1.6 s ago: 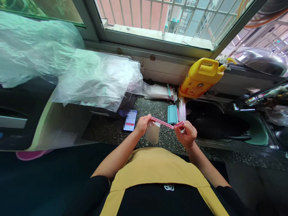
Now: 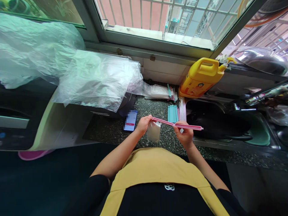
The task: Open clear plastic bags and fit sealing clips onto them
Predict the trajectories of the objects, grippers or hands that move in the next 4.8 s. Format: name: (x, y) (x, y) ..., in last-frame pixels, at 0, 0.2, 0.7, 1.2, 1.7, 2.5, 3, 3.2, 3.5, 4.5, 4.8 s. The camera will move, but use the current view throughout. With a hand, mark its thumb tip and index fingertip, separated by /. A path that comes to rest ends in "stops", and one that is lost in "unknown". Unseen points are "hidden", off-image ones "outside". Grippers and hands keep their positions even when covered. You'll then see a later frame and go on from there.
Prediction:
pink sealing clip: (175, 125) (174, 125) (176, 124) (171, 123) (166, 124) (170, 123) (171, 124) (177, 121) (175, 121) (169, 126) (167, 126)
clear plastic bag: (154, 131) (154, 131) (143, 132) (149, 128) (157, 126) (156, 129) (157, 126) (157, 123) (158, 123) (155, 127) (155, 127)
left hand: (153, 114)/(154, 121) (153, 114)/(155, 121) (149, 120)/(149, 124) (152, 123)/(153, 125) (157, 129)/(161, 128) (155, 122)/(153, 113) (158, 120)/(155, 122) (157, 119)/(154, 121) (157, 119)/(155, 122) (155, 117)/(154, 119) (155, 118)/(153, 119)
right hand: (175, 126)/(175, 126) (173, 126)/(173, 126) (173, 124)/(173, 124) (170, 124)/(170, 124) (165, 125)/(165, 125) (168, 124)/(169, 124) (169, 125)/(170, 124) (175, 121)/(175, 121) (174, 122)/(174, 121) (167, 126)/(167, 126) (167, 128)/(166, 124)

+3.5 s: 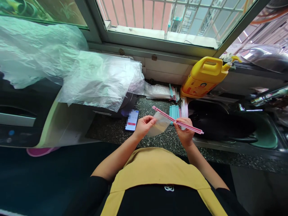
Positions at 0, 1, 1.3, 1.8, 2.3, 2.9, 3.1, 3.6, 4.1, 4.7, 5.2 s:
pink sealing clip: (176, 121) (170, 126) (168, 126) (165, 125) (165, 124) (169, 126) (169, 125) (163, 123) stops
clear plastic bag: (158, 124) (156, 127) (156, 127) (157, 129) (158, 128) (159, 127) (158, 127) (158, 127) (159, 128) stops
right hand: (175, 122)/(175, 121) (168, 126)/(168, 126) (168, 128)/(167, 125) (169, 130)/(168, 127) (170, 130)/(168, 127) (168, 123)/(170, 125) (169, 122)/(168, 123) (171, 127)/(170, 123) (168, 126)/(168, 121) (168, 124)/(169, 123) (170, 123)/(170, 124)

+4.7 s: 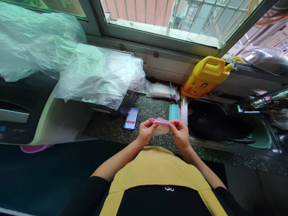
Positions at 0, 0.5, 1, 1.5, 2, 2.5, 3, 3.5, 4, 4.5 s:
left hand: (159, 123)/(158, 122) (160, 124)/(159, 124) (160, 122)/(157, 122) (165, 126)/(163, 125) (166, 125)/(164, 124) (165, 123)/(162, 124) (164, 122)/(161, 123) stops
right hand: (169, 124)/(169, 123) (171, 123)/(171, 123) (171, 124)/(171, 124) (163, 126)/(164, 127) (162, 127)/(162, 128) stops

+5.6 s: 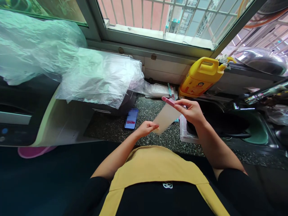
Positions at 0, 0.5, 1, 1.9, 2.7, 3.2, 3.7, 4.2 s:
pink sealing clip: (170, 103) (170, 101) (168, 103) (169, 97) (168, 100) (172, 87) (179, 85) (174, 89)
clear plastic bag: (164, 118) (163, 113) (164, 110) (162, 106) (161, 107) (165, 97) (165, 91) (163, 89)
left hand: (160, 126)/(159, 131) (155, 123)/(154, 119) (154, 112)/(153, 107) (163, 91)/(159, 95) (167, 99)/(163, 101) (162, 101)/(160, 101) (157, 90)/(156, 91) (156, 84)/(156, 86)
right hand: (174, 105)/(171, 104) (172, 104)/(169, 104) (170, 104)/(168, 105) (161, 115)/(164, 119) (167, 106)/(167, 105) (174, 95)/(174, 95) (177, 90)/(179, 92) (172, 90)/(173, 90)

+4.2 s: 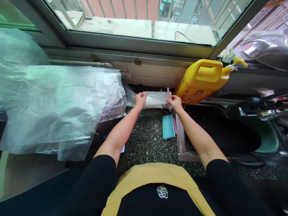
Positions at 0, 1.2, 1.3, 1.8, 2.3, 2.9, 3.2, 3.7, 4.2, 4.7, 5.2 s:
clear plastic bag: (156, 98) (153, 100) (153, 99) (151, 104) stops
clear plastic bag: hidden hidden hidden hidden (72, 119) (73, 113) (68, 114) (94, 138) (158, 152) (185, 154) (174, 150)
left hand: (146, 94)/(146, 97) (144, 98)/(143, 96) (144, 96)/(142, 94) (145, 130)/(147, 126) (45, 121)/(50, 117) (50, 107)/(51, 106) (26, 101)/(35, 102) (56, 121)/(68, 115) (141, 146)/(149, 143) (172, 145)/(174, 145) (163, 145)/(166, 144)
right hand: (166, 99)/(168, 98) (165, 100)/(166, 100) (165, 100)/(166, 99) (136, 103)/(134, 100) (92, 106)/(90, 100) (95, 103)/(96, 105) (94, 98)/(92, 101) (126, 124)/(129, 127) (196, 145)/(196, 139) (173, 181)/(183, 195) (194, 164)/(188, 160)

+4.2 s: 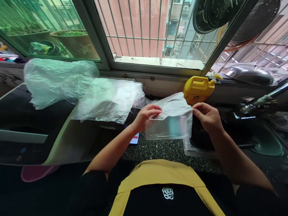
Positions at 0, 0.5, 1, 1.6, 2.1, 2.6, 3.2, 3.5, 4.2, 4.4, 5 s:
clear plastic bag: (169, 118) (186, 123) (179, 122) (183, 125) (172, 129) (169, 128) (162, 127) (162, 126) (161, 123) (160, 123) (158, 131)
left hand: (159, 115)/(163, 115) (177, 118)/(179, 119) (171, 124)/(173, 125) (154, 130)/(153, 131) (150, 121)/(149, 126) (162, 124)/(160, 129) (163, 122)/(163, 130) (163, 122)/(163, 131) (162, 121)/(161, 124) (162, 120)/(160, 123) (157, 125)/(155, 128)
right hand: (190, 109)/(191, 110) (180, 139)/(185, 138) (191, 121)/(188, 121) (199, 107)/(198, 109) (192, 113)/(194, 114) (178, 125)/(178, 128) (166, 129)/(166, 132) (164, 129)/(165, 131) (164, 133)/(165, 135) (163, 136)/(164, 139) (170, 117)/(167, 113)

